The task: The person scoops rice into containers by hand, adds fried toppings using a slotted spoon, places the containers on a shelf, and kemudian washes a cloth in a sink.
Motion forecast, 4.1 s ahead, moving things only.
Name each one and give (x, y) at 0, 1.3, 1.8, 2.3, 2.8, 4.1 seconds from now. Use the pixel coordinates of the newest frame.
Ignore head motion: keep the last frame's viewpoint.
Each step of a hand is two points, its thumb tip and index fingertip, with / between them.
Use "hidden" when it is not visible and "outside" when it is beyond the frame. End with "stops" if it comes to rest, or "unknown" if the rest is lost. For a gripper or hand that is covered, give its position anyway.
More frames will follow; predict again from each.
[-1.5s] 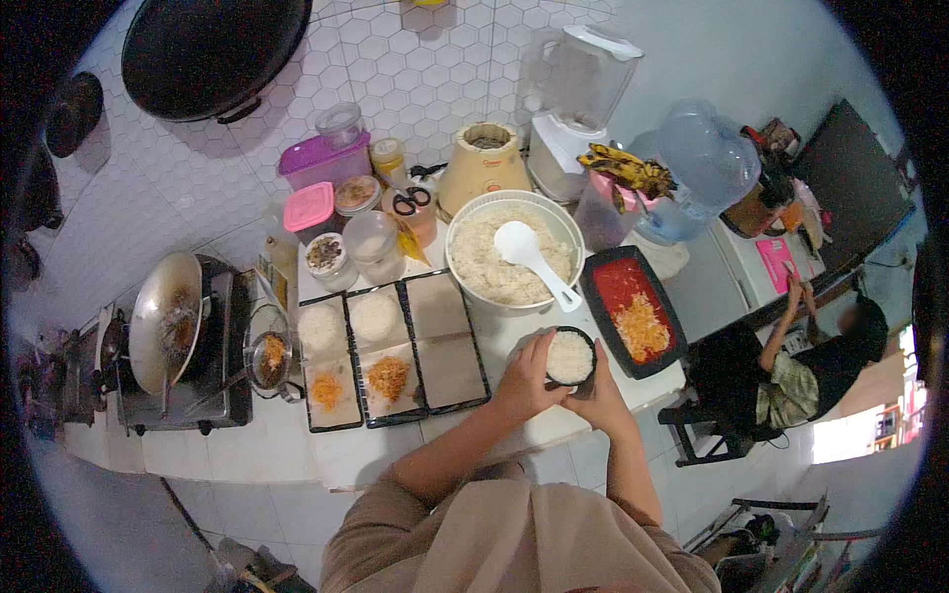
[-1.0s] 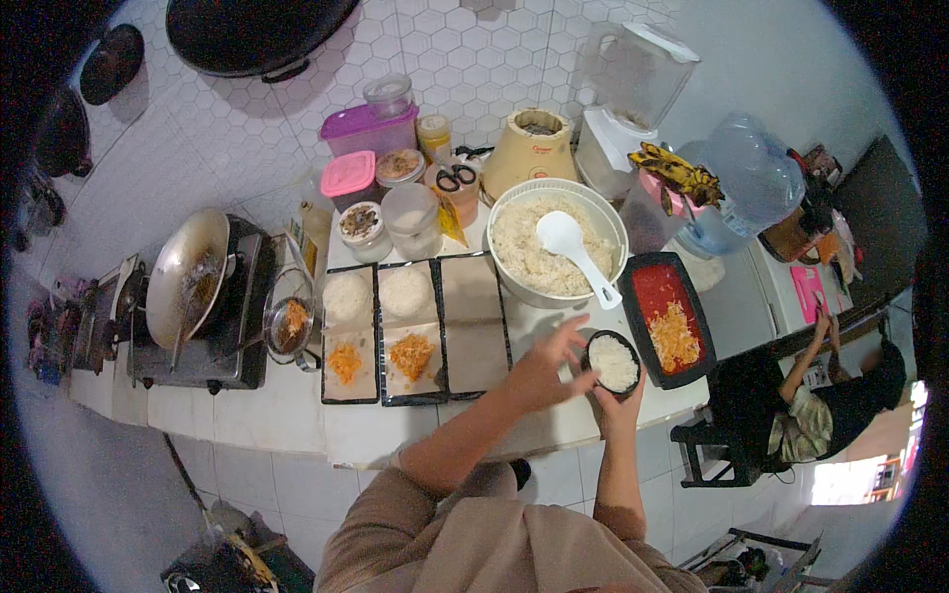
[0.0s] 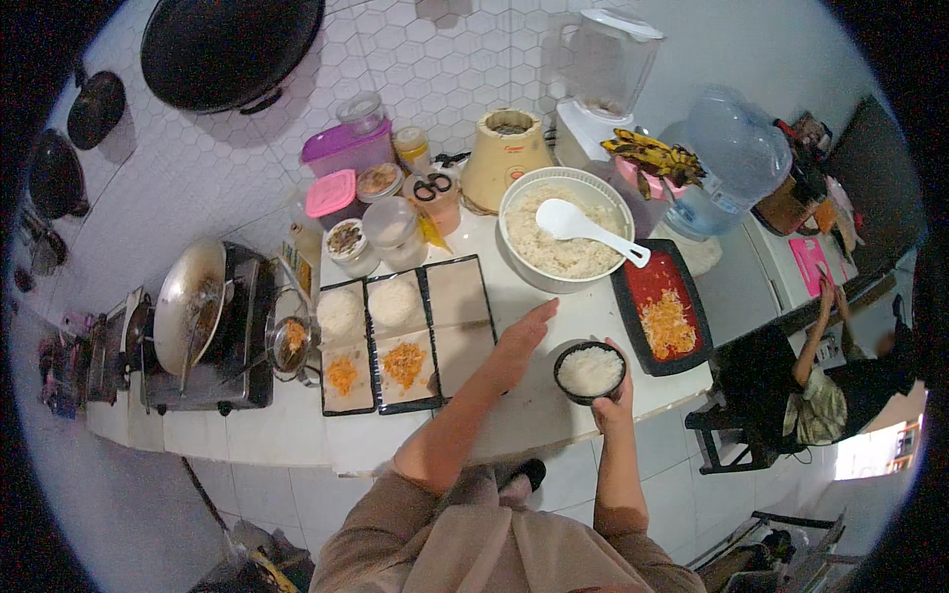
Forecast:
small black bowl: (589, 372) (451, 287) (456, 292) (466, 292) (464, 292) (571, 271)
molded portion of white rice: (590, 371) hidden hidden hidden hidden (457, 294)
left hand: (544, 323)/(555, 303) (451, 330)/(457, 331) (442, 310)/(440, 254) (455, 323)/(457, 271) (454, 323)/(460, 273) (438, 289)/(432, 229)
right hand: (597, 401)/(606, 345) (456, 318)/(453, 263) (467, 328)/(459, 261) (464, 325)/(464, 267) (465, 327)/(464, 273) (605, 282)/(594, 245)

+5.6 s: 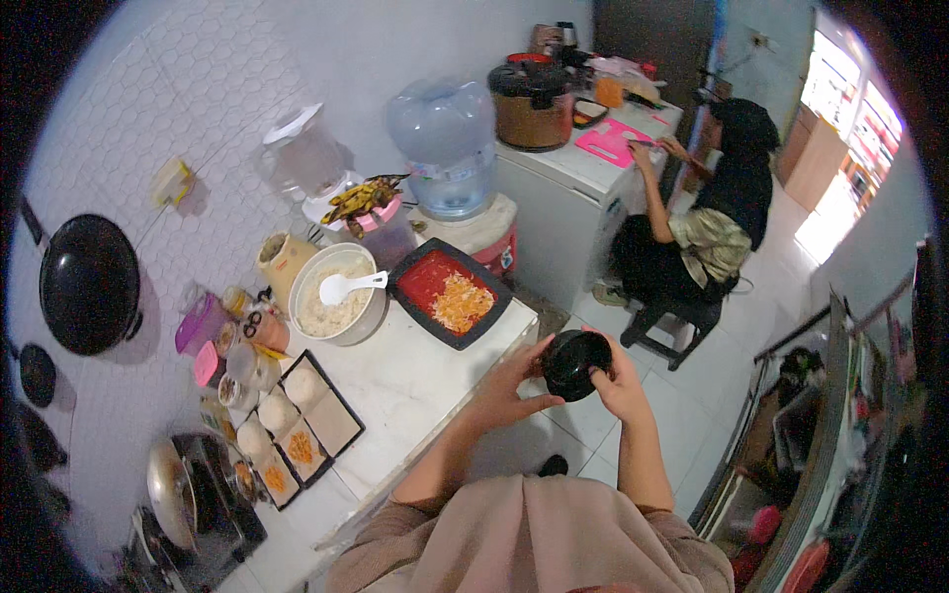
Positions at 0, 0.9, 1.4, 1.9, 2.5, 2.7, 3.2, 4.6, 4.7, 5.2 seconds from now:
small black bowl: (574, 365) outside outside outside outside stops
left hand: (562, 405)/(553, 339) outside outside outside outside outside outside (434, 423)/(457, 417) (442, 402)/(457, 392) (439, 352)/(425, 342)
right hand: (595, 379)/(587, 334) outside outside outside outside outside outside (598, 431)/(591, 425) (601, 392)/(593, 387) (510, 301)/(509, 304)

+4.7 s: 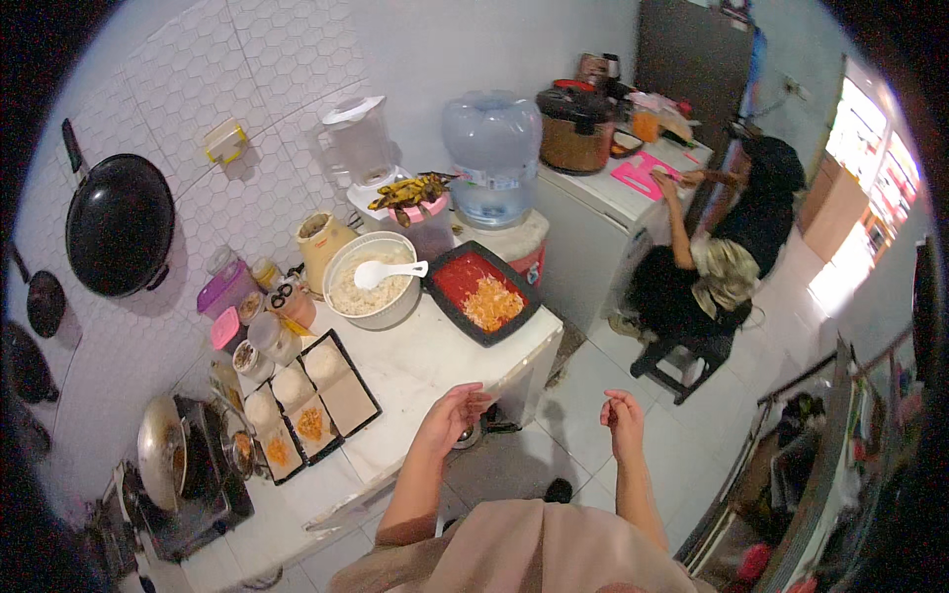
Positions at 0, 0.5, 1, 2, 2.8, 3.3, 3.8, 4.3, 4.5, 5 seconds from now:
red and black tray of shredded food: (482, 292) (483, 289) (495, 287) (622, 211) (624, 198) stops
left hand: (464, 394)/(479, 387) (462, 349)/(448, 339) (483, 326)/(463, 318) (609, 244)/(589, 240) (618, 226)/(600, 217) (611, 237)/(600, 235) (560, 274)/(557, 279) (462, 459)/(460, 450) (424, 524)/(415, 515) (330, 542)/(327, 534)
right hand: (615, 401)/(608, 396) (536, 308)/(533, 313) (542, 315)/(543, 301) (642, 243)/(642, 241) (644, 242)/(643, 240) (639, 250)/(635, 248) (577, 261)/(564, 258) (442, 368)/(433, 374) (388, 388)/(378, 389) (315, 401)/(309, 400)

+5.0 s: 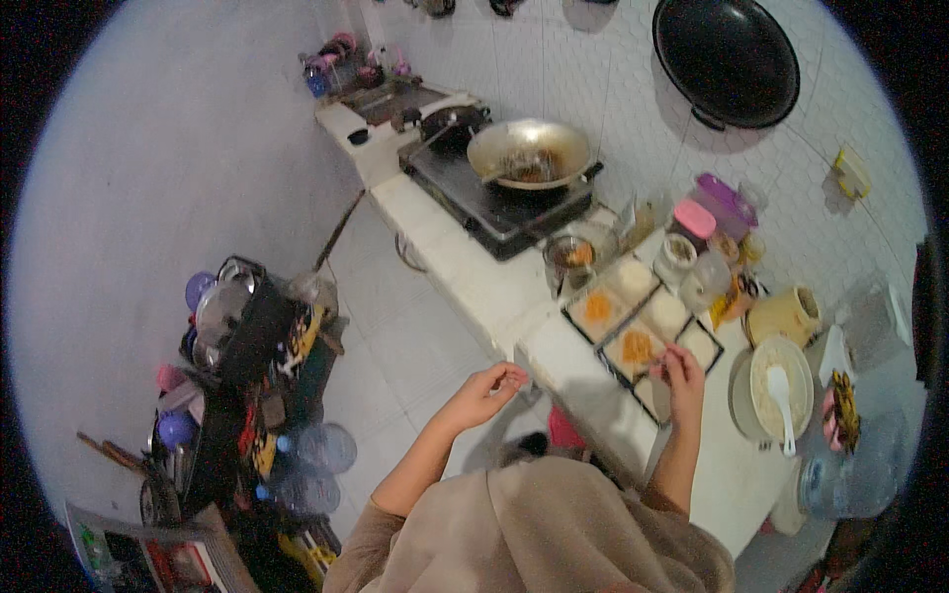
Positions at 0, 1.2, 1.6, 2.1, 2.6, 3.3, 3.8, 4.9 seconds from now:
metal slotted spatula: (504, 172) (488, 146) (491, 146) (488, 140) (490, 131) (556, 266) (626, 356) (635, 386)
wire mesh strainer: (577, 251) (577, 251) (577, 251) (577, 251) (566, 233) (620, 267) (685, 367) (694, 364)
portion of orange fried topping: (581, 254) (581, 254) (581, 254) (581, 254) (559, 239) (614, 265) (679, 354) (680, 366)
left hand: (517, 383)/(523, 377) (539, 261)/(552, 250) (547, 268)/(563, 256) (541, 263)/(551, 255) (511, 250)/(513, 248) (546, 264)/(550, 263) (614, 338)/(620, 332) (625, 338)/(630, 332)
right hand: (670, 356)/(666, 346) (503, 197)/(516, 202) (517, 197)/(527, 193) (514, 199)/(527, 192) (518, 207)/(532, 201) (541, 389)/(566, 384) (589, 448)/(612, 450) (608, 466)/(633, 465)

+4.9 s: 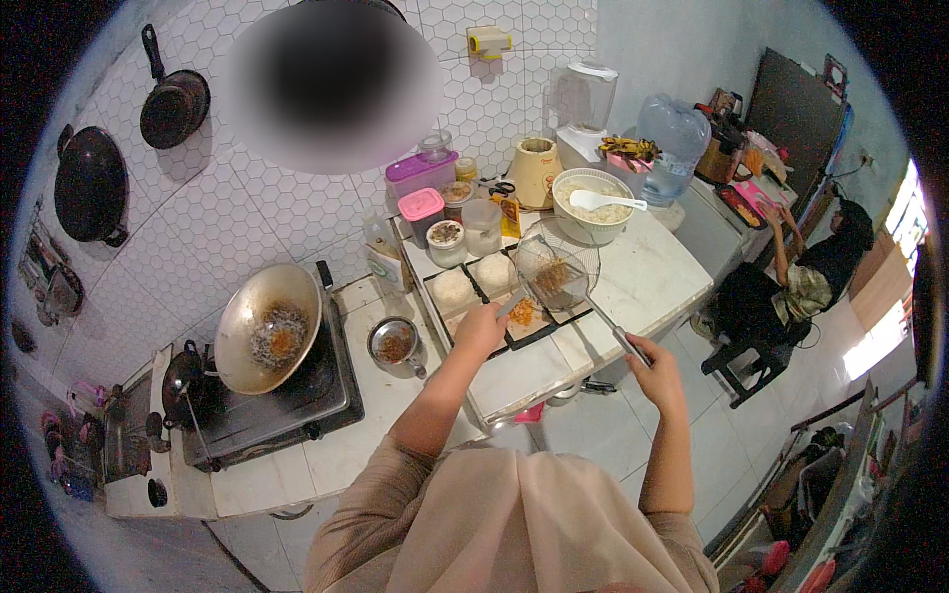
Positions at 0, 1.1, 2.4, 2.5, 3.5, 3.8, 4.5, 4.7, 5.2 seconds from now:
metal slotted spatula: (602, 313) (603, 321) (604, 325) (605, 325) (607, 323) (603, 326) (595, 331) stops
wire mesh strainer: (556, 264) (562, 264) (563, 261) (564, 261) (573, 268) (575, 268) (570, 259) stops
left hand: (507, 319)/(500, 313) (508, 313)/(501, 313) (502, 302)/(495, 302) (502, 301)/(496, 302) (497, 307)/(496, 295) stops
right hand: (629, 357)/(630, 336) (630, 366)/(633, 344) (628, 367)/(630, 347) (630, 368)/(632, 348) (628, 376)/(630, 359) (621, 380)/(624, 364) (605, 389)/(610, 373) stops

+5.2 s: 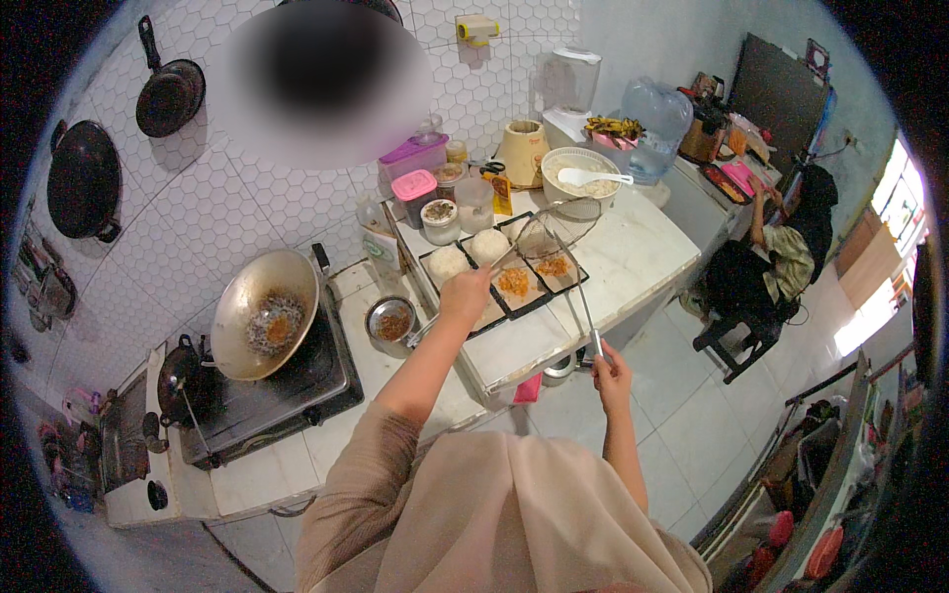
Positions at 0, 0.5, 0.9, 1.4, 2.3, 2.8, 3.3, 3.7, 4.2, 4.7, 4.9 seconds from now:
metal slotted spatula: (583, 301) (585, 300) (596, 305) (510, 322) (449, 356) (405, 359) (359, 363) (364, 353) (349, 358) stops
wire mesh strainer: (559, 227) (563, 231) (513, 235) (423, 305) (397, 308) stops
left hand: (492, 277)/(487, 269) (492, 280)/(489, 271) (456, 308)/(452, 296) (374, 371)/(372, 356) (354, 361)/(352, 349) (384, 401)/(394, 396) (313, 405)/(314, 399) (312, 401)/(305, 392) (353, 385)/(357, 380) (404, 381)/(401, 356) (433, 371)/(430, 349)
right hand: (598, 359)/(600, 345) (595, 360)/(599, 344) (601, 365)/(605, 347) (530, 376)/(530, 357) (449, 390)/(452, 371) (400, 417)/(392, 391) (334, 410)/(330, 380) (336, 398)/(334, 372) (414, 372)/(408, 360) (550, 358)/(546, 348) (591, 323)/(590, 315)

